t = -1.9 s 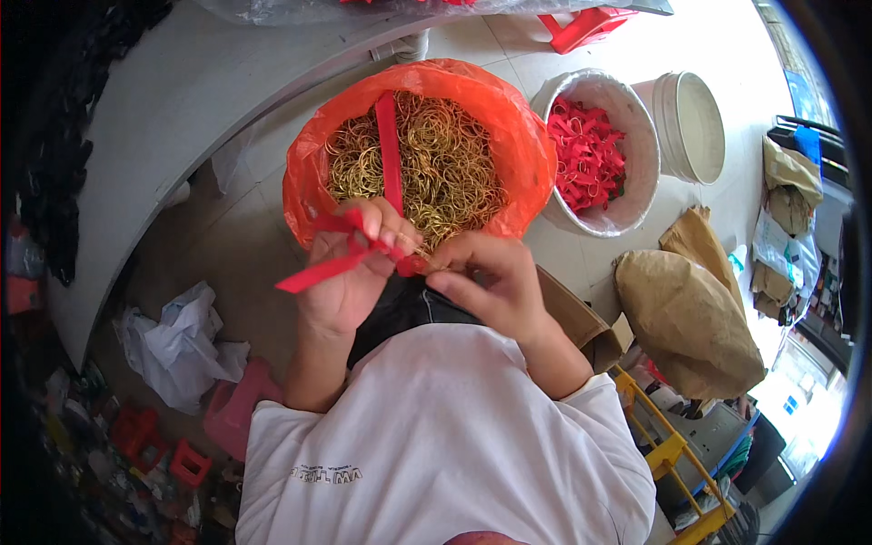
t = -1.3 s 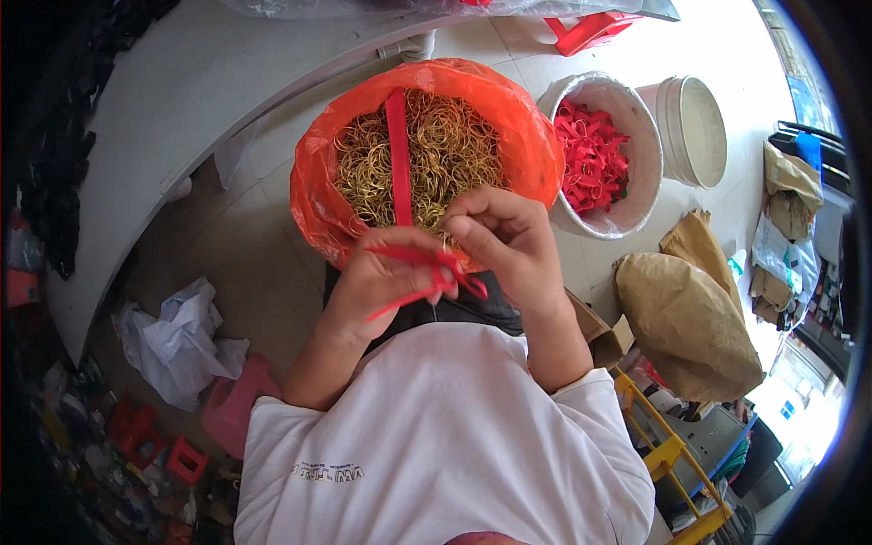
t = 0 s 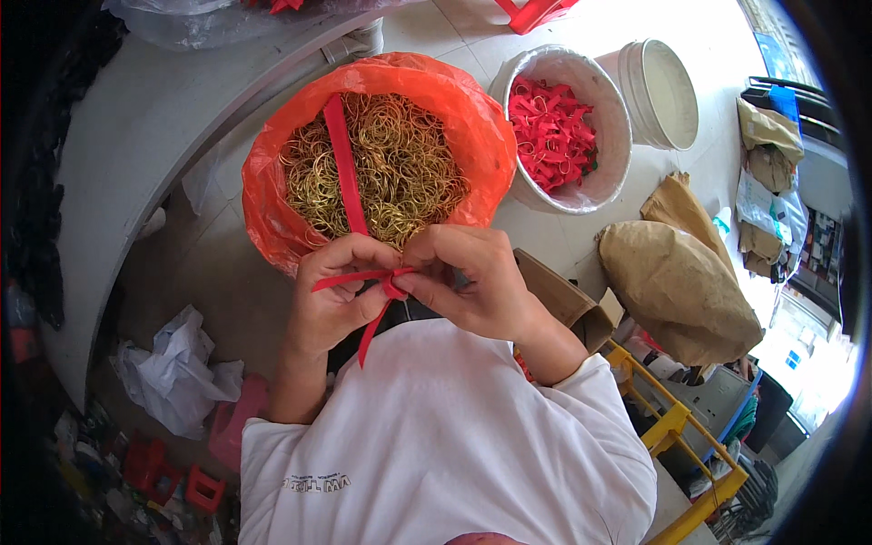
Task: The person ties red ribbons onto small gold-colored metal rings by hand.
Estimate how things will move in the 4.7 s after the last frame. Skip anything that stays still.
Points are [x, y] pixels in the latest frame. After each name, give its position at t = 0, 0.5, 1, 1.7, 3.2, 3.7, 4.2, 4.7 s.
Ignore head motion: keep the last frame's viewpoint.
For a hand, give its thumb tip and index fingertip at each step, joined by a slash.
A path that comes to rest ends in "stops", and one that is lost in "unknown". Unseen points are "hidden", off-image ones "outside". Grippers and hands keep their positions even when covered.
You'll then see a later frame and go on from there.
red ribbon: [387, 281] [384, 258] [405, 261] [410, 265] [404, 302] [396, 269] [417, 263] [413, 307]
small gold metal ring: [401, 262] hidden hidden hidden [396, 291] hidden hidden hidden
left hand: [394, 293]/[392, 263] [393, 253]/[384, 233] [384, 269]/[376, 255] [396, 269]/[394, 264] [384, 298]/[383, 313] [400, 272]/[398, 261] [412, 271]/[408, 259] [406, 295]/[385, 310]
right hand: [406, 284]/[412, 266] [416, 272]/[423, 262] [426, 255]/[433, 250] [414, 269]/[434, 249] [435, 294]/[452, 286] [415, 271]/[420, 277] [432, 256]/[438, 249] [428, 294]/[434, 296]

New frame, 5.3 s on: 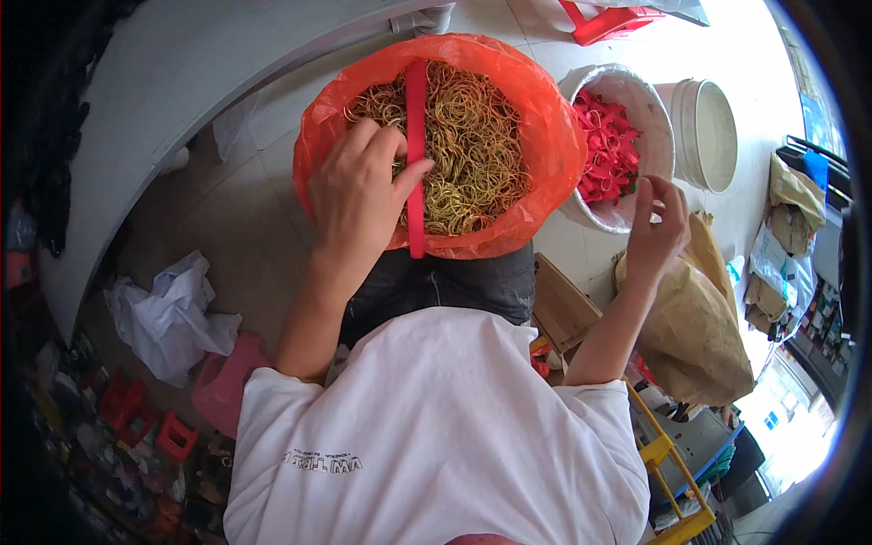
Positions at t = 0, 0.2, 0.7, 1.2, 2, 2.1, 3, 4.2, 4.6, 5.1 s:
red ribbon: [416, 150] [413, 141] [419, 150] [343, 167] [464, 219] [463, 227] [476, 222] [464, 227] [464, 229] [444, 257]
left hand: [424, 156]/[398, 154] [405, 154]/[392, 153] [417, 163]/[406, 157] [324, 139]/[320, 129] [456, 209]/[460, 199] [452, 205]/[459, 192] [471, 222]/[482, 217] [461, 257]/[463, 201] [455, 244]/[453, 228] [440, 215]/[439, 209]
right hand: [645, 182]/[650, 180] [621, 173]/[623, 170] [442, 133]/[460, 95] [391, 213]/[386, 127] [450, 208]/[464, 200] [445, 211]/[455, 198] [481, 181]/[495, 182] [484, 238]/[481, 226] [478, 257]/[478, 236] [491, 295]/[483, 272]

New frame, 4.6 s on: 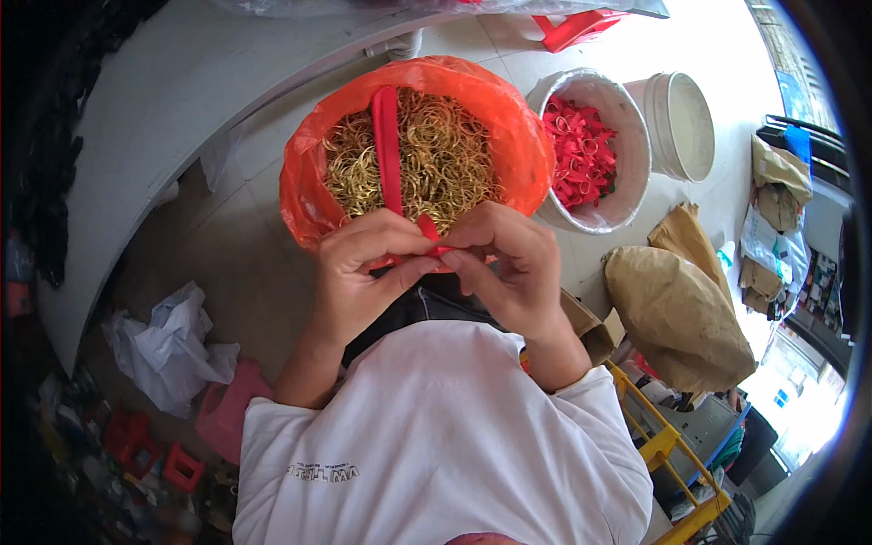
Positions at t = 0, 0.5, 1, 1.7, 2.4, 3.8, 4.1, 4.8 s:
red ribbon: [433, 245] [414, 273] [430, 287] [408, 230] [396, 215] [426, 271] [438, 255] [436, 275]
small gold metal ring: hidden hidden hidden hidden [449, 273] [450, 256] [450, 245] [442, 245]
left hand: [428, 260]/[424, 245] [409, 234]/[408, 230] [438, 300]/[434, 280] [422, 237]/[420, 218] [400, 223]/[404, 205] [438, 266]/[439, 243] [434, 257]/[429, 250] [421, 287]/[430, 274]
right hand: [449, 271]/[446, 251] [460, 305]/[448, 284] [450, 283]/[440, 266] [470, 208]/[476, 199] [460, 274]/[458, 275] [448, 270]/[460, 261] [454, 256]/[465, 247] [461, 265]/[453, 240]

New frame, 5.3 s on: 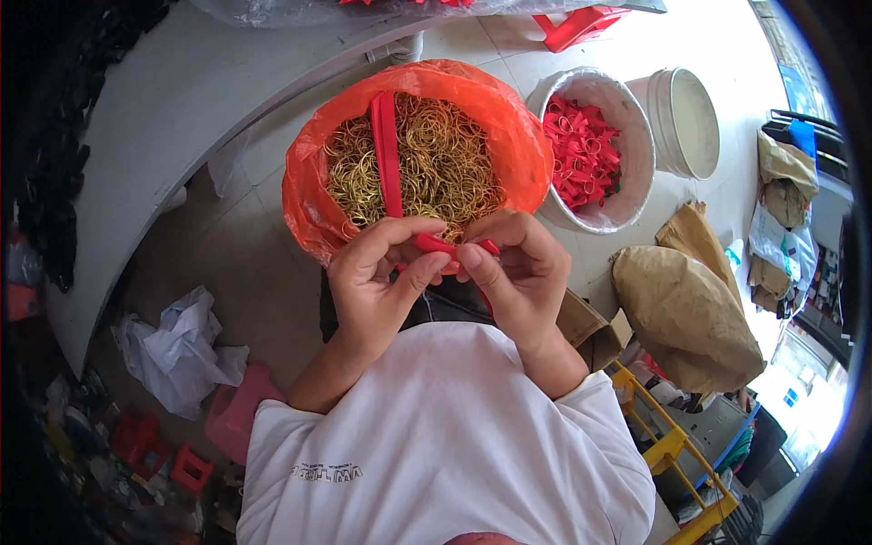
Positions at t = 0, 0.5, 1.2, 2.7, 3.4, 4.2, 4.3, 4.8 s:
red ribbon: [452, 249] [446, 248] [453, 242] [447, 260] [433, 267] [447, 310] [453, 310] hidden
left hand: [444, 251]/[440, 229] [435, 237]/[430, 198] [434, 251]/[432, 236] [445, 265]/[442, 262] [439, 275]/[437, 263] [442, 297]/[424, 320] [445, 307]/[429, 318] [401, 162]/[375, 166]
right hand: [458, 255]/[473, 249] [452, 252]/[471, 253] [471, 234]/[483, 206] [457, 251]/[472, 245] [447, 273]/[455, 274] [459, 303]/[464, 298] [466, 310]/[471, 303] [627, 187]/[631, 188]

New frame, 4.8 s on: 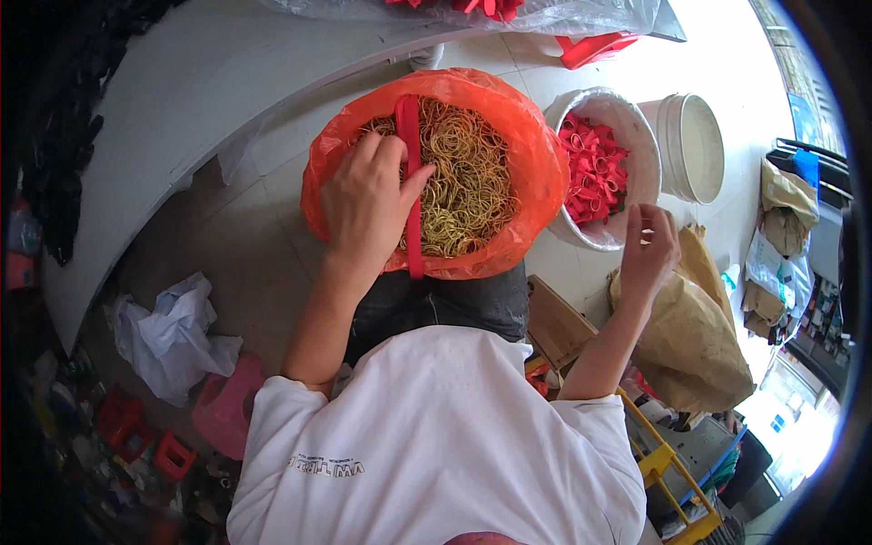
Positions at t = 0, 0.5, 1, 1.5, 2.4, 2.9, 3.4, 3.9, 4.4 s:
red ribbon: [411, 177] [405, 179] [472, 241] [426, 212] [443, 262] [488, 223] [454, 205] [449, 248] [449, 270]
left hand: [423, 165]/[398, 167] [392, 165]/[393, 162] [385, 162]/[382, 160] [389, 206]/[394, 170] [448, 249]/[469, 272] [431, 259]/[460, 235] [428, 252]/[439, 203] [449, 279]/[449, 231] [442, 284]/[444, 270]
right hand: [635, 208]/[639, 209] [534, 187]/[542, 183] [519, 193]/[513, 199] [453, 230]/[451, 217] [466, 237]/[480, 228] [532, 172]/[551, 172] [447, 250]/[450, 217] [464, 254]/[466, 244] [466, 282]/[460, 274]

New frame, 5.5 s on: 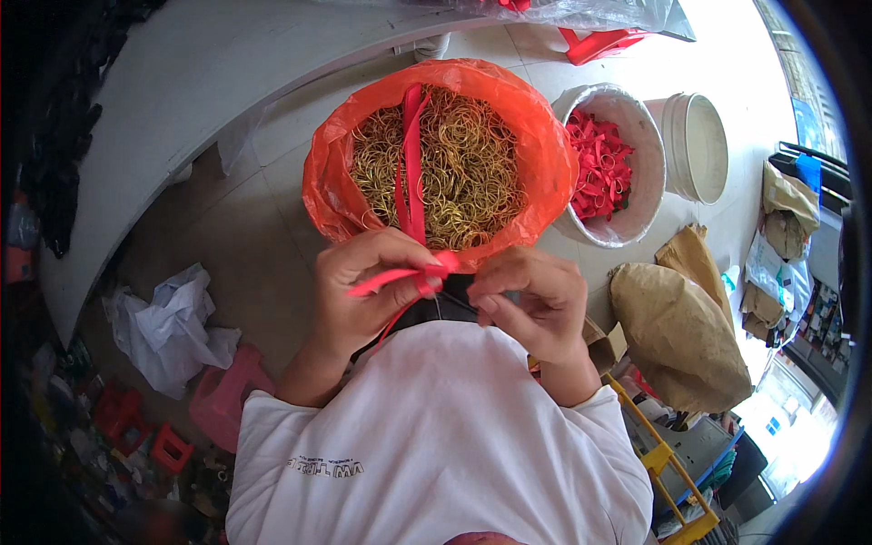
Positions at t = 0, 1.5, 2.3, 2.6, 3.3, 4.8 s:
red ribbon: [433, 270] [434, 228] [443, 250] [456, 293] [454, 258] [473, 248]
small gold metal ring: hidden [459, 245] [460, 249] [465, 270] [472, 245] hidden
left hand: [432, 287]/[432, 267] [436, 224]/[442, 208] [442, 251]/[442, 230] [450, 304]/[451, 279] [444, 256]/[443, 246] [460, 255]/[459, 245]
right hand: [477, 298]/[476, 285] [476, 253]/[478, 244] [479, 271]/[469, 252] [469, 288]/[479, 286] [467, 267]/[479, 259] [481, 245]/[499, 239]

